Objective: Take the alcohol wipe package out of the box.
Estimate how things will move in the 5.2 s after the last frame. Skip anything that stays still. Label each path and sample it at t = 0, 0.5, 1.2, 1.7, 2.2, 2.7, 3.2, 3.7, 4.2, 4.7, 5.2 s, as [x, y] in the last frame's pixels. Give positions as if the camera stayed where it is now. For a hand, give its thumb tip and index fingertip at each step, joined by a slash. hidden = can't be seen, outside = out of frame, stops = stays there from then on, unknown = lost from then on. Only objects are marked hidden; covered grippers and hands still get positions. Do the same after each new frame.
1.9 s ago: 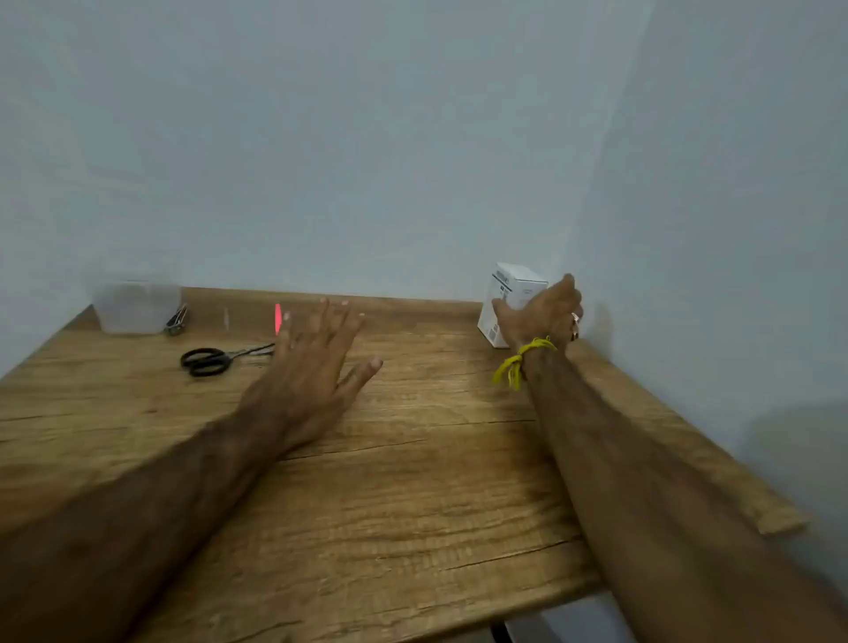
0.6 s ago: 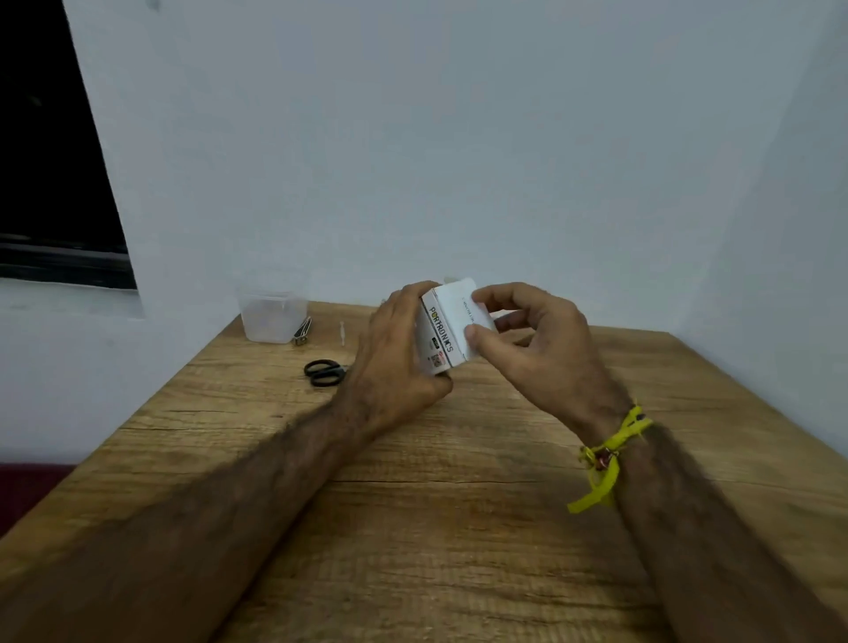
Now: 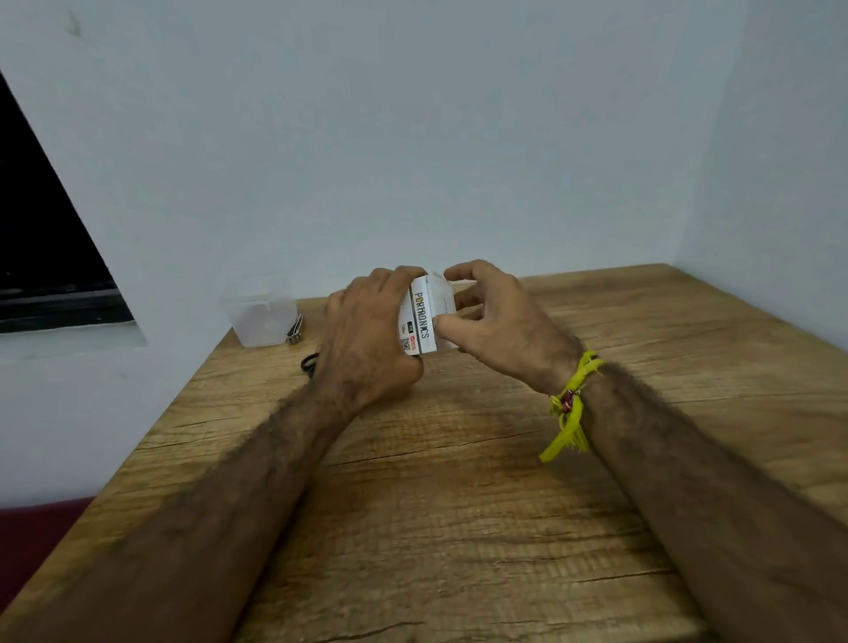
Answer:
small white cardboard box: [424, 316] [447, 310] [413, 292] [426, 310] [409, 289] [438, 314] [435, 309] [437, 313] [421, 279] [468, 297] [501, 321]
green wipe packet: hidden hidden hidden hidden [427, 291] hidden hidden hidden [464, 246] [585, 164] [565, 242]
left hand: [423, 355]/[420, 275] [447, 358]/[432, 257] [395, 335]/[398, 242] [416, 322]/[454, 259] [397, 322]/[428, 239] [417, 334]/[467, 268] [419, 338]/[453, 255] [438, 345]/[462, 266] [448, 328]/[407, 215] [485, 327]/[447, 225] [513, 286]/[479, 256]
right hand: [436, 320]/[446, 272] [505, 277]/[498, 238] [495, 301]/[457, 310] [496, 308]/[465, 298] [450, 281]/[432, 274] [447, 310]/[457, 297] [453, 319]/[449, 297] [452, 319]/[442, 305] [497, 248]/[482, 233] [602, 206]/[609, 173] [562, 243]/[559, 238]

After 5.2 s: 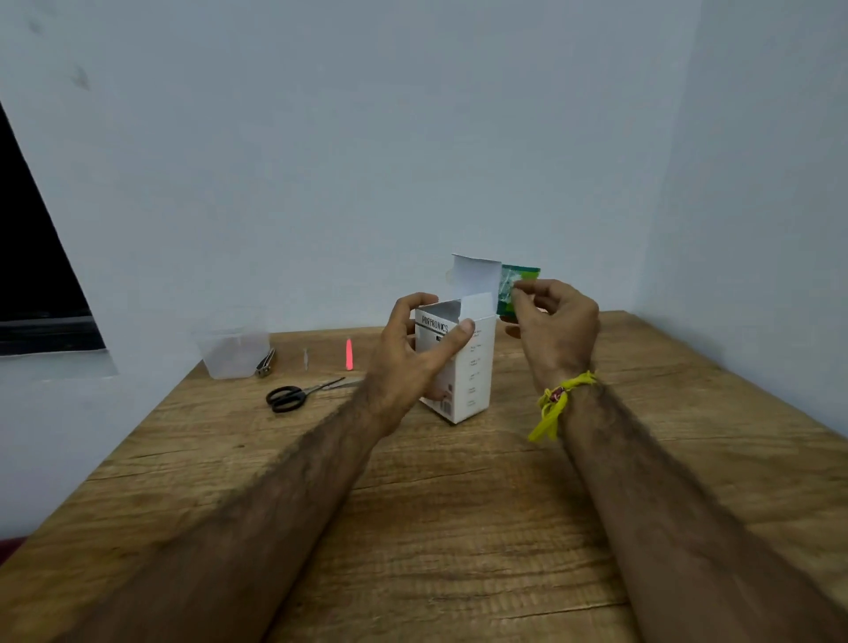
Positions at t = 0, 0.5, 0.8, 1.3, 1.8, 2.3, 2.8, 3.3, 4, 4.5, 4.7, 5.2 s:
small white cardboard box: [457, 362] [459, 357] [458, 356] [450, 349] [455, 350] [458, 347] [484, 346] [539, 312] [547, 312] stops
green wipe packet: [518, 290] [466, 277] [452, 283] [455, 286] [463, 286] [485, 299] [596, 291] [629, 289] [617, 289] [610, 290] [608, 285] [448, 297]
left hand: [467, 329]/[439, 301] [452, 327]/[446, 302] [480, 344]/[445, 294] [478, 362]/[413, 278] [481, 364]/[422, 277] [481, 365]/[427, 283] [508, 329]/[475, 301] [548, 302]/[527, 277] [548, 304]/[527, 258] [549, 307]/[527, 264] [551, 317]/[504, 259] [357, 358]/[314, 289]
right hand: [515, 291]/[513, 286] [487, 265]/[472, 294] [452, 289]/[451, 297] [440, 321]/[461, 295] [442, 321]/[459, 300] [437, 312]/[450, 316] [571, 277]/[580, 291] [597, 286]/[623, 285] [589, 291]/[617, 284] [586, 295]/[610, 286] [587, 294]/[608, 281] [460, 301]/[457, 285]

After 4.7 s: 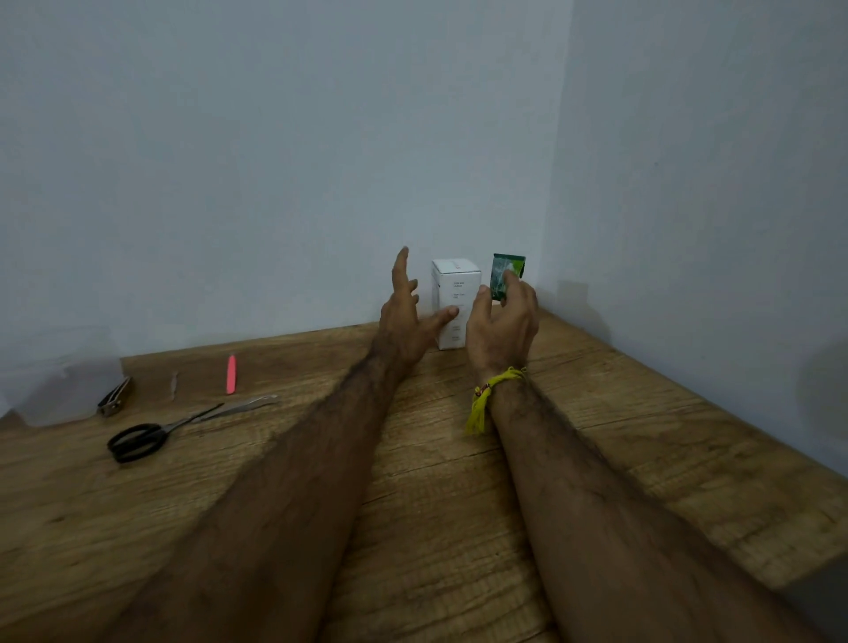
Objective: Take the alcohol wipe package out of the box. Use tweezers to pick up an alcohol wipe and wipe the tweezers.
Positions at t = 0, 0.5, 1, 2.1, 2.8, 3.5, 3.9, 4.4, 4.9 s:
green wipe packet: [506, 276] [325, 298] [158, 403] [178, 398] [102, 434] outside stops
small white alcohol wipe: hidden hidden hidden [239, 359] [261, 366] [275, 356] [266, 348] [307, 316] [262, 335]
metal tweezers: [241, 407] [241, 407] [241, 407] [241, 407] [241, 407] [241, 407] [241, 407] [242, 371] [239, 397]
left hand: [456, 312]/[404, 253] [220, 382]/[152, 300] [240, 443]/[197, 341] [236, 422]/[197, 342] [121, 423]/[80, 391] [64, 402]/[13, 377] [242, 396]/[242, 376] [245, 378]/[234, 379] [239, 379]/[256, 370]
right hand: [488, 286]/[508, 272] [348, 303]/[343, 285] [217, 389]/[228, 364] [240, 360]/[242, 366] [276, 362]/[278, 359] [283, 344]/[281, 343] [275, 335]/[273, 337] [304, 326]/[302, 314] [259, 344]/[267, 331]

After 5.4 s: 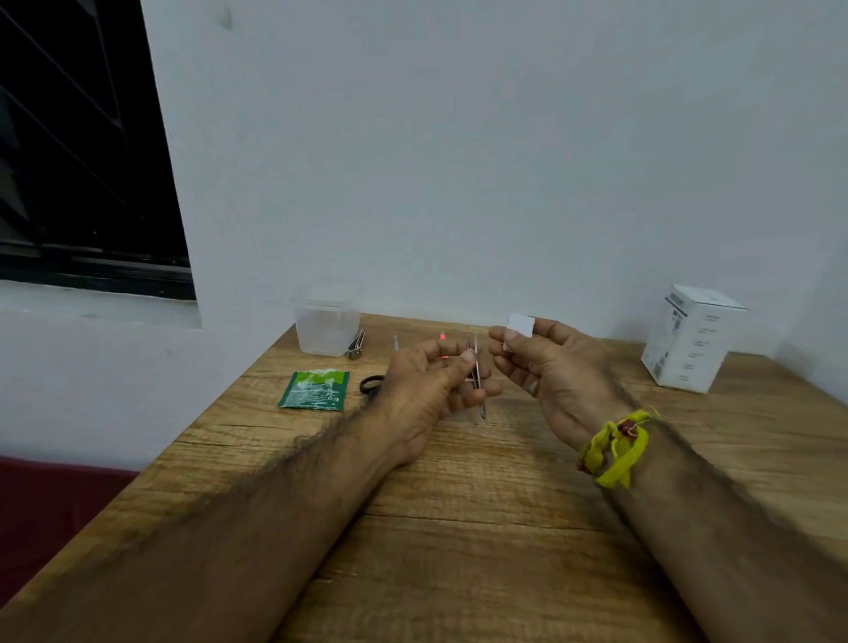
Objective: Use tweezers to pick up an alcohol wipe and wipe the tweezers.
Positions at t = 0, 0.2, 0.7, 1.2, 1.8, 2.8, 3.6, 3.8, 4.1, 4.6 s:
small white alcohol wipe: [519, 326] [515, 332] [513, 339] [521, 335] [506, 330] [482, 330] [480, 338] [480, 340] [488, 337] [495, 341]
metal tweezers: [478, 377] [481, 376] [482, 373] [479, 371] [484, 374] [486, 372] [483, 377] [482, 379] [488, 381] [496, 386]
left hand: [476, 355]/[479, 354] [477, 352]/[482, 352] [476, 349]/[482, 347] [474, 348]/[477, 345] [477, 352]/[487, 351] [477, 355]/[486, 348] [477, 358]/[483, 354] [478, 360]/[483, 357] [480, 363]/[483, 359] [489, 368]/[493, 365]
right hand: [506, 337]/[511, 326] [506, 338]/[511, 333] [511, 342]/[511, 332] [516, 335]/[534, 323] [504, 332]/[506, 322] [488, 337]/[489, 336] [487, 345]/[484, 347] [492, 347]/[488, 348] [496, 348]/[492, 347] [508, 349]/[502, 347]

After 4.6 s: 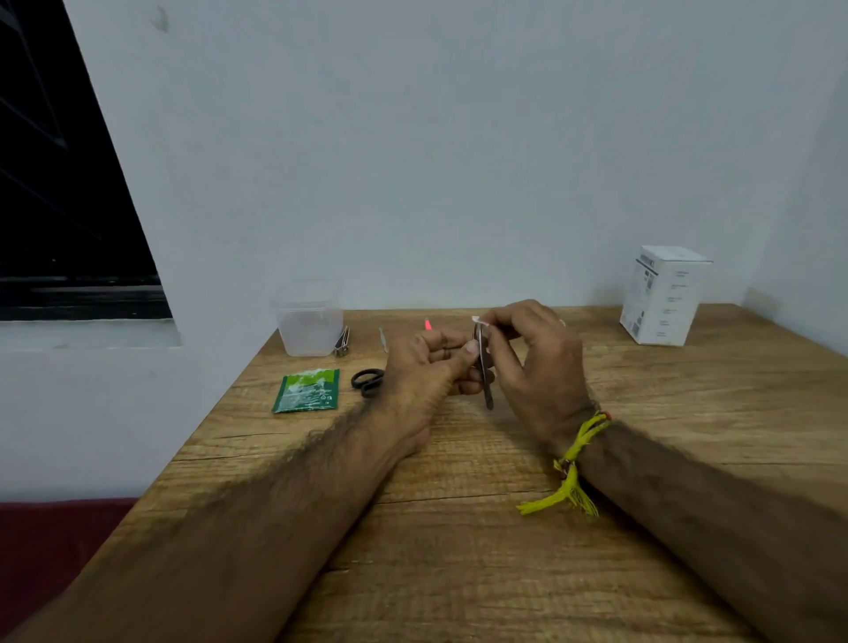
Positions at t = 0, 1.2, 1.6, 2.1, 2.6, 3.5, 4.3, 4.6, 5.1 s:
small white alcohol wipe: [478, 321] [470, 334] [480, 335] [470, 342] [469, 346] [468, 350] [463, 363] [464, 377] [464, 382]
metal tweezers: [484, 365] [478, 366] [481, 362] [477, 363] [475, 360] [474, 355] [461, 346] [459, 346] [450, 344]
left hand: [475, 348]/[478, 344] [473, 349]/[479, 346] [477, 349]/[481, 345] [472, 351]/[476, 342] [470, 342]/[473, 338] [464, 337]/[466, 336] [461, 338]/[464, 334] [456, 332]/[454, 333] [441, 332]/[440, 332]
right hand: [491, 328]/[485, 326] [486, 340]/[484, 338] [491, 340]/[485, 334] [488, 347]/[480, 341] [484, 348]/[475, 342] [482, 358]/[473, 351] [481, 371]/[471, 365] [481, 377]/[474, 374] [482, 383]/[471, 380]

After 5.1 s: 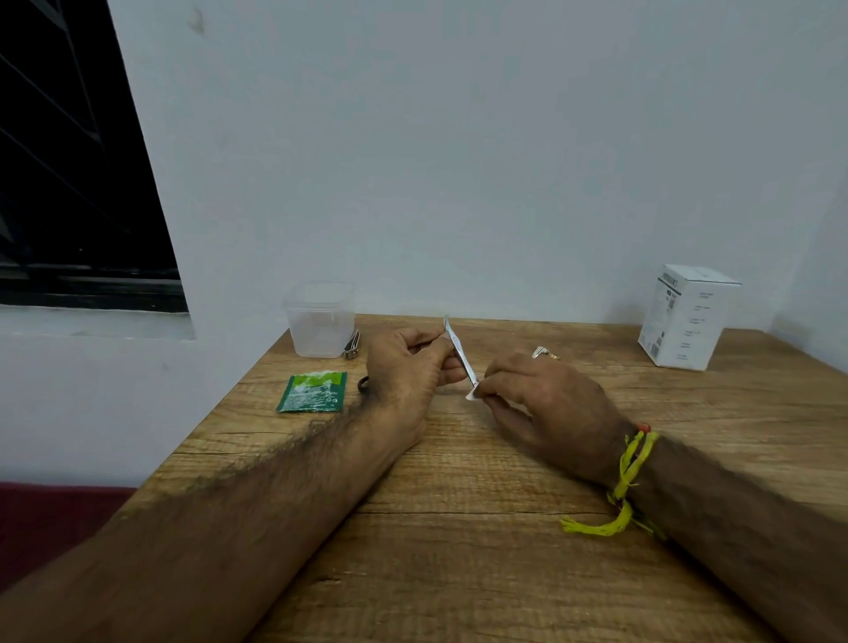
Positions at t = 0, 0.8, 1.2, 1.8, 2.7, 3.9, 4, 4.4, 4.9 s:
small white alcohol wipe: [473, 394] [483, 370] [477, 371] [515, 331] [502, 338] [488, 358] [494, 355] [491, 365] [488, 369]
metal tweezers: [461, 354] [469, 351] [466, 355] [503, 372] [506, 382] [498, 387] [500, 386] [495, 378] [493, 378]
left hand: [453, 341]/[451, 341] [462, 341]/[452, 327] [470, 340]/[458, 342] [496, 357]/[495, 355] [508, 365]/[505, 362] [500, 364]/[499, 368] [499, 362]/[496, 367] [498, 355]/[491, 354] [491, 356]/[483, 361]
right hand: [492, 396]/[481, 392] [486, 374]/[485, 373] [490, 375]/[482, 376] [520, 334]/[520, 336] [512, 337]/[509, 338] [504, 360]/[499, 357] [505, 357]/[501, 357] [502, 362]/[497, 361] [499, 370]/[491, 368]

